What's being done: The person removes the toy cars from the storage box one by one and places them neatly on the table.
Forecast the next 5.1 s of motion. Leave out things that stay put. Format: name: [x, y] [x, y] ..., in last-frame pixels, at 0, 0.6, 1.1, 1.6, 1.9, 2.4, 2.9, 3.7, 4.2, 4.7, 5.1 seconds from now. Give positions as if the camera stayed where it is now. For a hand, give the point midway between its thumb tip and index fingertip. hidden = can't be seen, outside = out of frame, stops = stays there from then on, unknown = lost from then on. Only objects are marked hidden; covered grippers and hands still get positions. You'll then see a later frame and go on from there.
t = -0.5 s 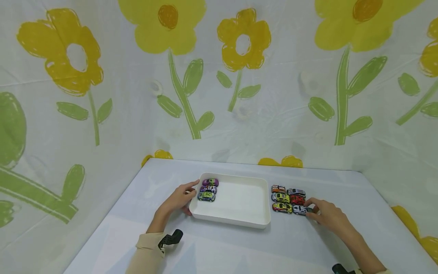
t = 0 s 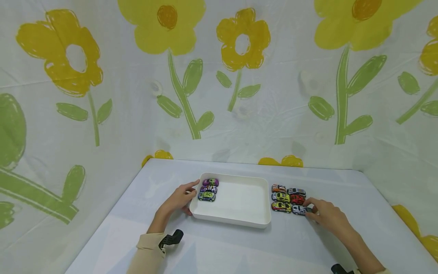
right hand: [305, 212] [305, 212] [305, 211] [298, 202] [283, 194] [261, 188] [238, 188] [213, 192] [209, 196] stops

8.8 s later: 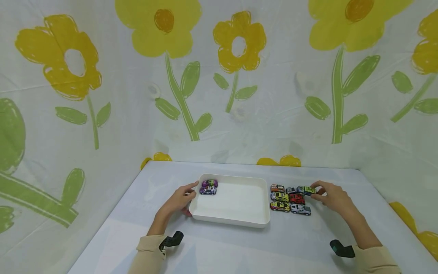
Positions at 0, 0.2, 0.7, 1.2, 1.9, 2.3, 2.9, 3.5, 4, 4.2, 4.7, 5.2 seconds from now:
green and blue toy car: [307, 190] [312, 192] stops
right hand: [311, 194] [317, 196] [321, 198] [320, 197] [320, 197] [319, 194] [296, 183] [255, 179] [233, 184] [228, 187] [215, 190] [209, 191]

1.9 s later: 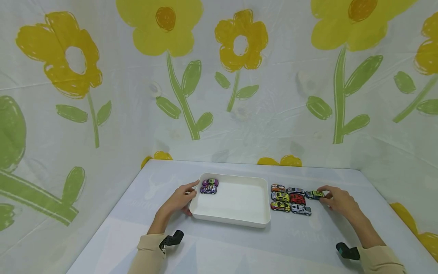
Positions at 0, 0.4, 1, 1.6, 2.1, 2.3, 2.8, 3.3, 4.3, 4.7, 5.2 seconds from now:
right hand: [321, 197] [319, 194] [296, 183] [256, 179] [234, 183] [228, 186] [215, 189] [209, 190] [210, 190] [211, 190] [217, 191]

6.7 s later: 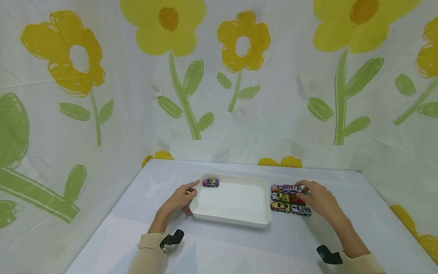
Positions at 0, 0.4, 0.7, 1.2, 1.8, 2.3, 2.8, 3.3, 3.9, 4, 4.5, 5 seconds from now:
purple and white toy car: [292, 190] [311, 198] [316, 201] stops
right hand: [296, 193] [315, 200] [322, 203] [322, 206] [322, 206] [323, 206] [324, 204] [306, 195] [271, 184] [267, 183] [245, 184] [232, 185]

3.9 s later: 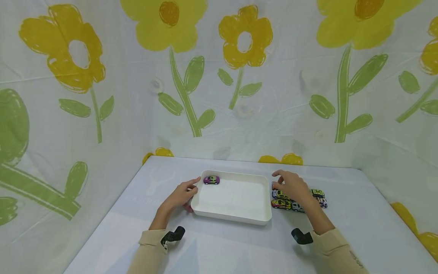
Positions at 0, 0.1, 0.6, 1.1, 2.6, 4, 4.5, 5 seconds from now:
magenta and green toy car: [211, 180] [211, 180] [211, 180] [211, 180] [212, 180] [214, 181] [228, 181] [252, 185]
right hand: [272, 181] [268, 181] [246, 182] [233, 183] [212, 182] [215, 183] [229, 183] [255, 187]

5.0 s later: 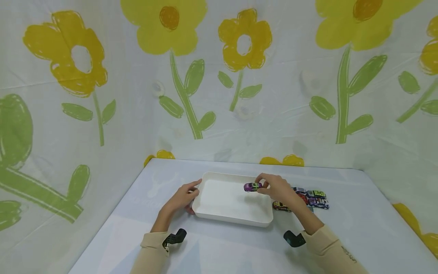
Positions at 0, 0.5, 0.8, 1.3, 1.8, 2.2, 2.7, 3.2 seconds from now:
magenta and green toy car: [253, 186] [296, 194] [314, 201] [326, 209] [326, 212] stops
right hand: [256, 188] [299, 197] [318, 204] [331, 211] [331, 214] stops

